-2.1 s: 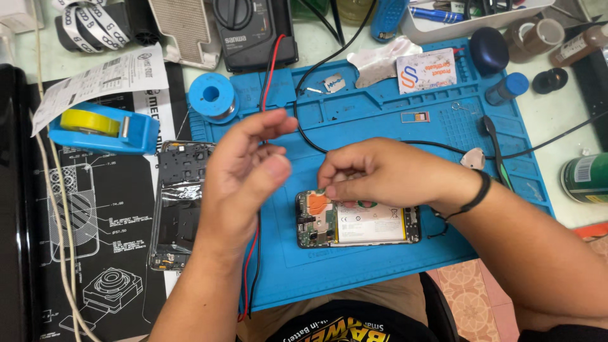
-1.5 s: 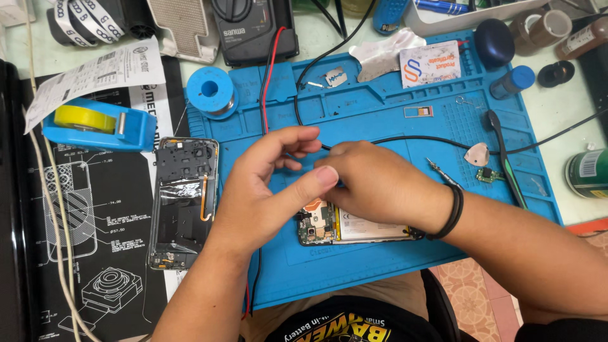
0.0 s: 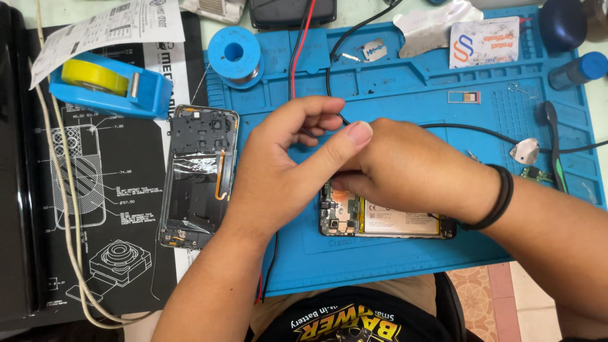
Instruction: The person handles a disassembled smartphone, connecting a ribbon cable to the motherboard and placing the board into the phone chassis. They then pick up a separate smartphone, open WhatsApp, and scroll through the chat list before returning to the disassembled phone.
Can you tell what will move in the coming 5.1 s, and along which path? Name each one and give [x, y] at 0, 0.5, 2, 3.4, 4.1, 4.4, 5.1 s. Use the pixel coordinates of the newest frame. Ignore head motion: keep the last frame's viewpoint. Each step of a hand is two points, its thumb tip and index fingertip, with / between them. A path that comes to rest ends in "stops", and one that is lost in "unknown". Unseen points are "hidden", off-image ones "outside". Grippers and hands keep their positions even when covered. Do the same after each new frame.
open phone chassis with white battery: [385, 217] [385, 217] [388, 206] [376, 212] [385, 205] [386, 203] [390, 204]
left hand: [360, 138]/[343, 107] [360, 139]/[344, 104] [363, 136]/[342, 103] [376, 133]/[355, 103] [347, 190]/[350, 148] stops
right hand: [337, 192]/[338, 181] [336, 187]/[344, 175] [337, 244]/[320, 185] [351, 239]/[346, 198] [371, 252]/[360, 202] [361, 252]/[352, 209] [352, 274]/[355, 238]

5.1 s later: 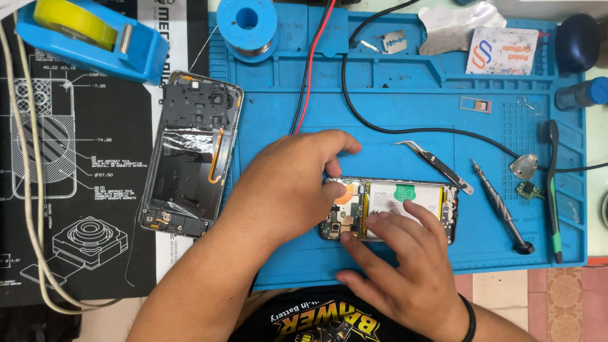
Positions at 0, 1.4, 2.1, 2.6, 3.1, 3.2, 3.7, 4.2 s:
smartphone motherboard with copper patch: [342, 210] [348, 207] [343, 207] [341, 207] [339, 215] [339, 217] [340, 215] [329, 212]
open phone chassis with white battery: [389, 210] [392, 212] [387, 209] [382, 207] [382, 212] [381, 213] [382, 215] [375, 212]
left hand: [342, 191]/[352, 149] [355, 100]/[347, 122] [370, 135]/[347, 121] [367, 139]/[345, 123] [358, 169]/[351, 146] [342, 186]/[350, 159] [328, 262]/[356, 150] [322, 257]/[322, 184]
right hand: [340, 276]/[347, 240] [378, 195]/[374, 174] [369, 215]/[360, 185] [348, 219]/[360, 180] [342, 223]/[357, 183] [342, 224]/[357, 186] [332, 228]/[344, 182] [316, 230]/[344, 187]

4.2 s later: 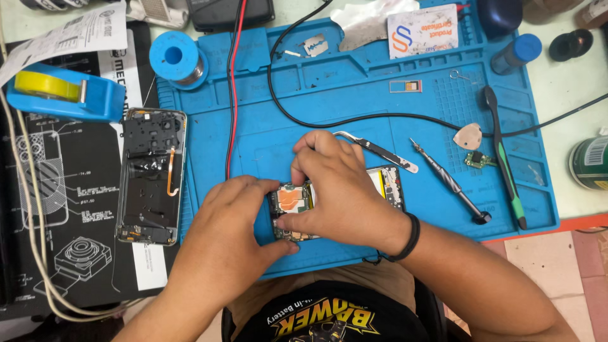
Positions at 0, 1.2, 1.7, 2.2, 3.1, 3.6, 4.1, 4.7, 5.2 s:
smartphone motherboard with copper patch: [293, 210] [289, 225] [287, 230] [287, 231] [287, 228] [286, 226] [293, 206] stops
left hand: [290, 253]/[278, 184] [294, 262]/[270, 201] [290, 266]/[268, 201] [290, 266]/[267, 204] [292, 263]/[267, 203] [291, 260]/[263, 202] [292, 243]/[272, 181] [294, 244]/[275, 182] [284, 238]/[279, 175]
right hand: [282, 229]/[301, 185] [314, 193]/[293, 187] [306, 197]/[301, 189] [302, 193]/[288, 185] [312, 180]/[297, 179] [315, 175]/[302, 161] [309, 167]/[311, 155] [288, 204]/[286, 178] [290, 202]/[297, 177]

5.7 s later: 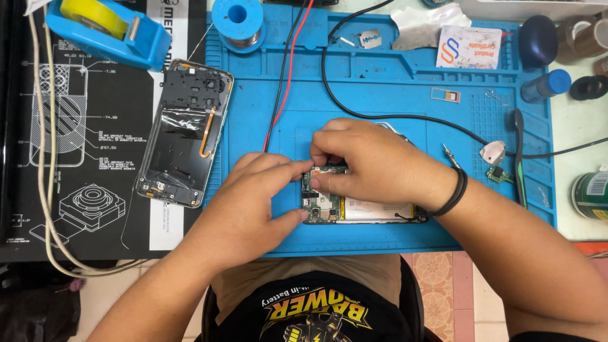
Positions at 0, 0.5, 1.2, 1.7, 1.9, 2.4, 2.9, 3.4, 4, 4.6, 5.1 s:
open phone chassis with white battery: [365, 204] [364, 200] [368, 200] [368, 199] [365, 199] [363, 202] [362, 199] [365, 200] [371, 201] [376, 201] [377, 204]
left hand: [300, 216]/[308, 165] [303, 213]/[304, 155] [320, 176]/[312, 159] [318, 174]/[310, 151] [304, 178]/[298, 154] [312, 191]/[309, 171] [304, 186]/[297, 169] [307, 186]/[299, 165] [317, 159]/[307, 142] [333, 226]/[330, 158] [326, 227]/[302, 193]
right hand: [315, 187]/[322, 164] [314, 171]/[321, 162] [329, 173]/[323, 162] [325, 165]/[322, 151] [345, 173]/[336, 164] [348, 190]/[331, 177] [347, 186]/[326, 178] [348, 189]/[339, 185] [354, 186]/[344, 183] [347, 177]/[336, 169] [332, 175]/[319, 163]

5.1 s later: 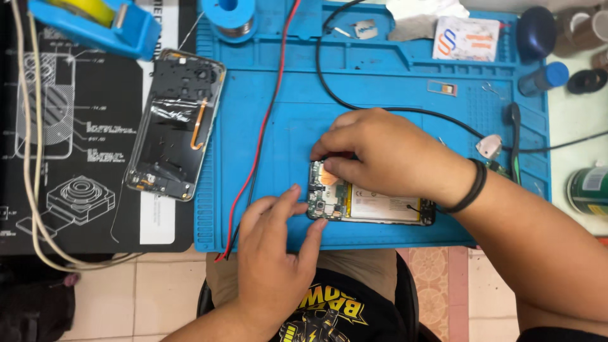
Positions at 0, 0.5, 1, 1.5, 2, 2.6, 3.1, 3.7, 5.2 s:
left hand: [321, 223]/[296, 189] [322, 222]/[303, 193] [325, 221]/[311, 201] [328, 226]/[307, 197] [325, 223]/[296, 192] [327, 225]/[312, 203] [328, 224]/[310, 203] [326, 220]/[285, 192] [328, 224]/[311, 203]
right hand: [327, 170]/[314, 158] [321, 180]/[317, 165] [319, 171]/[321, 162] [325, 189]/[320, 161] [323, 189]/[322, 163] [325, 190]/[326, 163] [328, 189]/[328, 165] [328, 190]/[332, 170] [329, 186]/[326, 161]

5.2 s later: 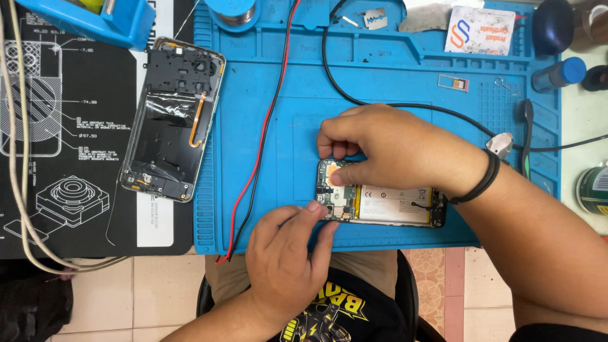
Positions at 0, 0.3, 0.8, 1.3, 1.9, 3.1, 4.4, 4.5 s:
left hand: [332, 224]/[314, 204] [339, 226]/[322, 198] [352, 232]/[335, 171] [350, 249]/[336, 174] [352, 245]/[326, 168] [362, 232]/[336, 166] [330, 217]/[311, 148] [327, 216]/[312, 149]
right hand: [333, 185]/[330, 159] [334, 186]/[335, 158] [367, 179]/[356, 165] [360, 245]/[351, 212] [338, 231]/[344, 174] [365, 162]/[366, 153] [351, 186]/[351, 168] [355, 182]/[353, 166]

